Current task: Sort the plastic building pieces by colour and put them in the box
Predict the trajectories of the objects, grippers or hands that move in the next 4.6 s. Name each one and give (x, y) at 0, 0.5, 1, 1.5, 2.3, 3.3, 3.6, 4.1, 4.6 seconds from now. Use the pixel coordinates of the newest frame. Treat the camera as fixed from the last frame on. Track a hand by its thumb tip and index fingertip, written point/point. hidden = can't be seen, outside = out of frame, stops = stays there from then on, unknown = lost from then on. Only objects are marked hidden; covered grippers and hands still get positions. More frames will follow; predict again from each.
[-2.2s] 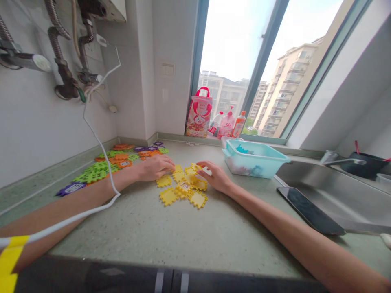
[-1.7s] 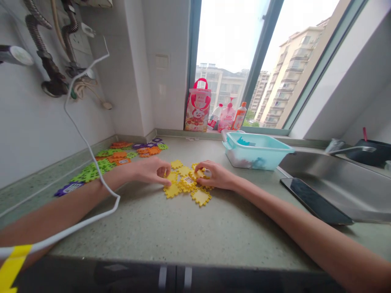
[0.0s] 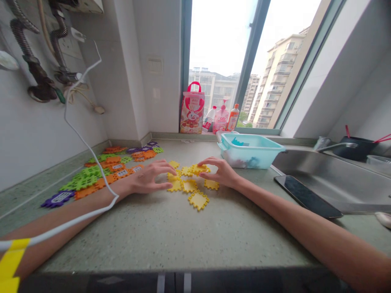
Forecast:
small bunch of yellow pieces: (200, 169) (203, 169) (205, 167) (206, 167) (246, 140) hidden hidden hidden hidden
yellow square piece: (173, 165) (167, 167) (174, 165) (181, 171) (181, 171) (181, 171) (199, 171) (202, 171) (194, 177)
yellow square piece: (188, 171) (188, 171) (188, 171) (188, 171) (188, 171) (188, 171) (188, 171) (188, 171) (196, 184)
left hand: (173, 184)/(177, 177) (168, 172)/(167, 169) (172, 170)/(171, 163) (175, 177)/(178, 174) (175, 177)/(178, 173) (179, 195)/(187, 175) (178, 182)/(178, 181) (178, 186)/(180, 181) (178, 188)/(181, 182)
right hand: (199, 175)/(197, 168) (202, 173)/(203, 167) (206, 172)/(205, 167) (206, 171)/(206, 166) (249, 131)/(252, 126) (205, 174)/(200, 170) (206, 174)/(201, 172) (206, 174)/(201, 168) (197, 183)/(194, 178)

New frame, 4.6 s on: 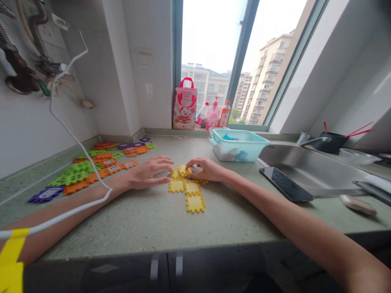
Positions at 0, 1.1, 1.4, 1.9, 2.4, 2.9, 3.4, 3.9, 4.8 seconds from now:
yellow square piece: (192, 187) (192, 187) (192, 187) (192, 187) (192, 187) (192, 187) (192, 187) (188, 179) (185, 199)
yellow square piece: (177, 186) (177, 186) (177, 186) (174, 185) (201, 155) (206, 172) (207, 167) (196, 176) (192, 201)
yellow square piece: (203, 181) (203, 181) (203, 181) (203, 181) (203, 181) (205, 176) (205, 170) (194, 178) (191, 201)
yellow square piece: (185, 170) (192, 165) (186, 163) (176, 180) (200, 152) (205, 170) (206, 166) (195, 175) (192, 199)
yellow square piece: (176, 174) (193, 167) (186, 166) (176, 183) (201, 154) (205, 172) (206, 167) (195, 176) (192, 200)
yellow square piece: (185, 173) (189, 166) (180, 166) (170, 183) (193, 154) (201, 171) (202, 167) (188, 175) (184, 197)
left hand: (170, 181)/(173, 175) (171, 174)/(175, 166) (170, 172)/(170, 163) stops
right hand: (188, 176)/(186, 171) (192, 170)/(195, 165) (189, 172)/(189, 165) (178, 191)/(175, 179) (205, 162)/(205, 154) (212, 178)/(206, 169) (211, 174)/(208, 165) (199, 187)/(196, 176) (199, 218)/(191, 199)

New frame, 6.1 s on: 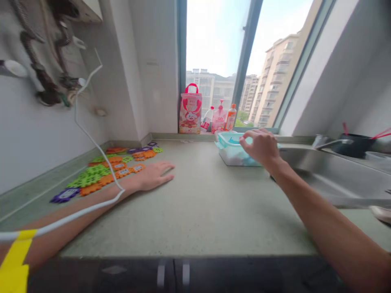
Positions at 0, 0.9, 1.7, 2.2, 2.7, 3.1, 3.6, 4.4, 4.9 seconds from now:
small stack of orange pieces: (143, 155) (138, 157) (162, 163) (168, 169) stops
bunch of orange pieces: (116, 151) (116, 151) (116, 151) (116, 151) (116, 151) (115, 149) (117, 151) (154, 159) (184, 166)
left hand: (171, 176)/(172, 169) (133, 151)/(135, 152) (159, 168)/(164, 167) (134, 150)/(134, 148) (120, 156)/(118, 154) (122, 156)/(115, 151) (121, 155)/(116, 146) unknown
right hand: (241, 138)/(241, 141) (196, 194)/(189, 169) (196, 189)/(189, 170) (196, 189)/(189, 173) (197, 189)/(189, 175) (197, 189)/(190, 176) (197, 190)/(190, 176) (196, 188)/(190, 175) (197, 188)/(193, 167)

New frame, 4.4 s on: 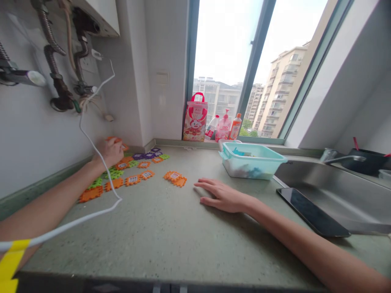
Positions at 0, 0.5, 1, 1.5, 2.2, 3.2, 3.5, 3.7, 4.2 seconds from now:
bunch of orange pieces: (155, 166) (188, 176) (197, 193) stops
orange square piece: hidden (186, 175) (181, 190) stops
orange piece with white label: (146, 175) (146, 175) (146, 175) (146, 175) (149, 193) (154, 206) stops
orange piece with white label: hidden hidden hidden hidden hidden (132, 176) (132, 176) (158, 179) (187, 207)
right hand: (200, 201)/(194, 186) (201, 200)/(197, 177) (199, 201)/(193, 186) stops

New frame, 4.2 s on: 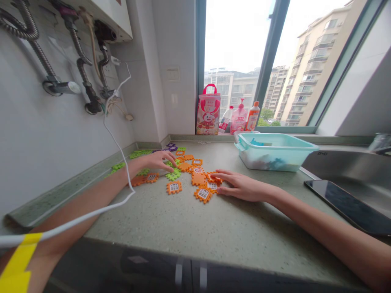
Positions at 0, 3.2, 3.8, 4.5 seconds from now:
left hand: (174, 172)/(176, 168) (172, 158)/(170, 153) (165, 158)/(172, 155) (165, 160)/(173, 154)
right hand: (216, 192)/(209, 178) (217, 174)/(207, 165) (212, 189)/(206, 176) (213, 189)/(205, 178)

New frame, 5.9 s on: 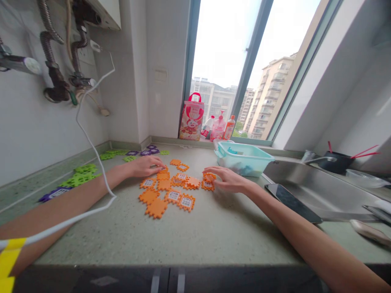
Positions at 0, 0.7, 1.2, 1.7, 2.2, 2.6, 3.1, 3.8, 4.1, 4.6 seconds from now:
bunch of orange pieces: (209, 180) (210, 178) (208, 176) (210, 166) (205, 176) (206, 179) (207, 179) (196, 179) (200, 181) (202, 179)
left hand: (163, 169)/(166, 169) (163, 168)/(167, 167) (169, 169)/(173, 167) (180, 188)/(190, 183) (180, 191)/(189, 183) (180, 191)/(189, 182) (180, 192)/(189, 183) (179, 175)/(183, 169) (161, 173)/(153, 174) (170, 182)/(160, 182)
right hand: (211, 180)/(202, 174) (213, 178)/(211, 175) (212, 180)/(209, 173) (215, 169)/(212, 162) (205, 173)/(205, 166) (203, 184)/(206, 178) (205, 183)/(208, 179) (195, 184)/(196, 179) (201, 186)/(201, 181) (205, 183)/(203, 178)

